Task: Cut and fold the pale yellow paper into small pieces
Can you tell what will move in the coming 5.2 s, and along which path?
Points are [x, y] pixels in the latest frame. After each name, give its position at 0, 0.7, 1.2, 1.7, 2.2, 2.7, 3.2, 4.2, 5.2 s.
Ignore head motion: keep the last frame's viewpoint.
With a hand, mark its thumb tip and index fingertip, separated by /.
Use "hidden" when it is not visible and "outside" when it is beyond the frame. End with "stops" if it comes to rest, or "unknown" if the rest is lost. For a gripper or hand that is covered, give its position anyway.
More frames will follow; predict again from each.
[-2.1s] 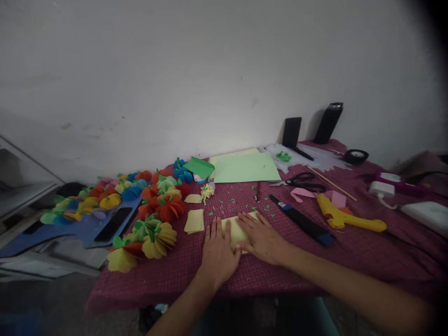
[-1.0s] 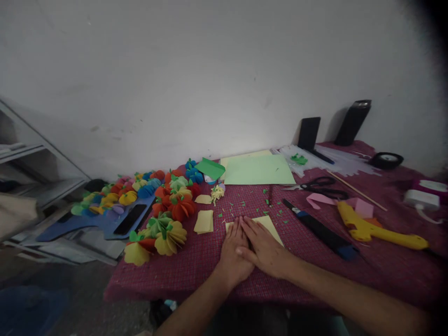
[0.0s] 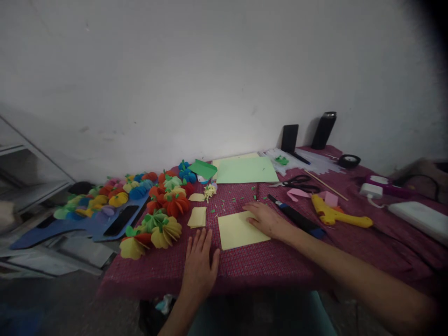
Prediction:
pale yellow folded paper sheet: [243, 230] [243, 231] [242, 232] [228, 204] [244, 207] [239, 206] stops
left hand: [216, 251]/[213, 231] [216, 263]/[219, 246] [217, 262]/[220, 246] [217, 206]/[216, 201] [233, 200]/[234, 199] [225, 197]/[220, 193] [226, 198]/[221, 195] [223, 197]/[216, 191] [226, 197]/[212, 184]
right hand: [250, 219]/[243, 208] [247, 224]/[245, 219] [249, 225]/[245, 220] [240, 198]/[235, 200] [250, 191]/[244, 196] [247, 192]/[240, 193] stops

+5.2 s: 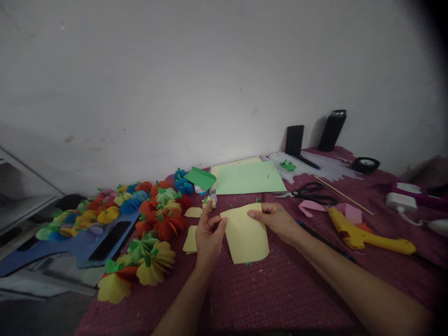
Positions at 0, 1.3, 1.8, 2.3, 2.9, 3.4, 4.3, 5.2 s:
pale yellow folded paper sheet: [246, 233] [244, 237] [244, 235] [241, 234] [247, 240] [250, 243] [236, 232] [245, 239]
left hand: [226, 219]/[210, 201] [236, 223]/[236, 221] [232, 221]/[232, 217] [228, 219]/[229, 216] [237, 224]/[238, 222] [239, 224]/[241, 223] [225, 216]/[225, 214] [231, 221]/[232, 218]
right hand: [251, 213]/[245, 213] [252, 210]/[257, 217] [251, 211]/[250, 216] [250, 214]/[255, 223] [254, 207]/[252, 213] [251, 209]/[250, 213] [245, 239]/[241, 239] [249, 213]/[253, 221]

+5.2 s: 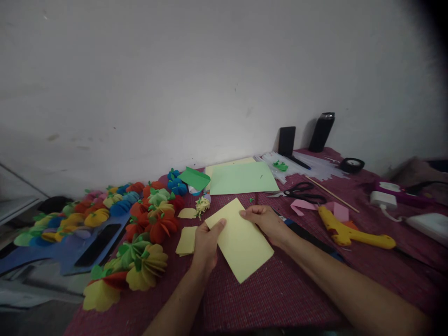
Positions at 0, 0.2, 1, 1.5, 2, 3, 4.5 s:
pale yellow folded paper sheet: [239, 239] [252, 256] [235, 264] [231, 269] [243, 280] [242, 267] [244, 273]
left hand: [225, 221]/[225, 218] [217, 219]/[229, 227] [222, 229]/[220, 240] [221, 232]/[220, 242] [235, 239]/[233, 246] [224, 236]/[217, 215] [249, 258]/[256, 238]
right hand: [242, 213]/[246, 221] [244, 225]/[249, 230] [246, 243]/[250, 249] [275, 254]/[280, 262] [241, 249]/[244, 256] [267, 267]/[264, 278] [260, 266]/[246, 252]

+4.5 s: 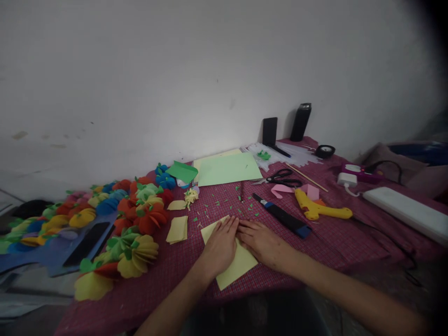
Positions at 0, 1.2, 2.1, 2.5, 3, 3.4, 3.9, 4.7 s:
pale yellow folded paper sheet: [229, 251] [229, 252] [227, 252] [226, 251] [226, 251] [226, 251] [229, 249] [228, 240]
left hand: [234, 238]/[240, 221] [225, 241]/[217, 222] [214, 288]/[225, 256] [216, 288]/[226, 256] [219, 293]/[225, 256] [218, 284]/[226, 256] [217, 271]/[235, 261] [228, 257]/[239, 240]
right hand: [243, 243]/[231, 233] [273, 297]/[252, 273] [254, 275]/[242, 261] [250, 274]/[240, 262] [248, 270]/[242, 265] [248, 270]/[242, 265] [258, 255]/[247, 243] [282, 222]/[276, 208]

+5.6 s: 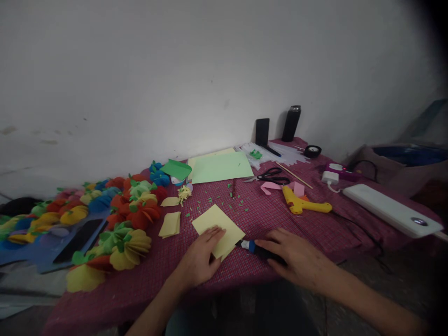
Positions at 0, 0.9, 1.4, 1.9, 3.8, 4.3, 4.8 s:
black and blue utility knife: [266, 252] [265, 243] [271, 241] [271, 241] [271, 241] [268, 243] [269, 245]
thin wooden skewer: [294, 175] [294, 175] [294, 175] hidden hidden [322, 194] [322, 194]
left hand: [217, 257]/[227, 232] [237, 242]/[239, 222] stops
right hand: [274, 258]/[255, 243] [269, 248]/[255, 233] [282, 198]/[278, 197] unknown

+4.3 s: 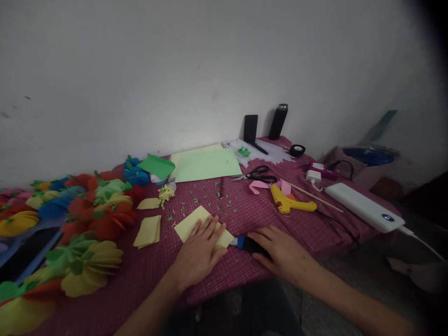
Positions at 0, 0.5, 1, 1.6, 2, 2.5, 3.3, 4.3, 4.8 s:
black and blue utility knife: [258, 246] [259, 249] [260, 244] [260, 240] [255, 237] [254, 233] [247, 232] [243, 225] [239, 224]
right hand: [258, 253]/[247, 237] [265, 255]/[250, 239] [264, 250]/[250, 234] [263, 246]/[250, 231] [255, 242]/[242, 228] [257, 239]/[244, 225] [250, 237]/[238, 224] [242, 231]/[233, 219] [238, 229]/[229, 219]

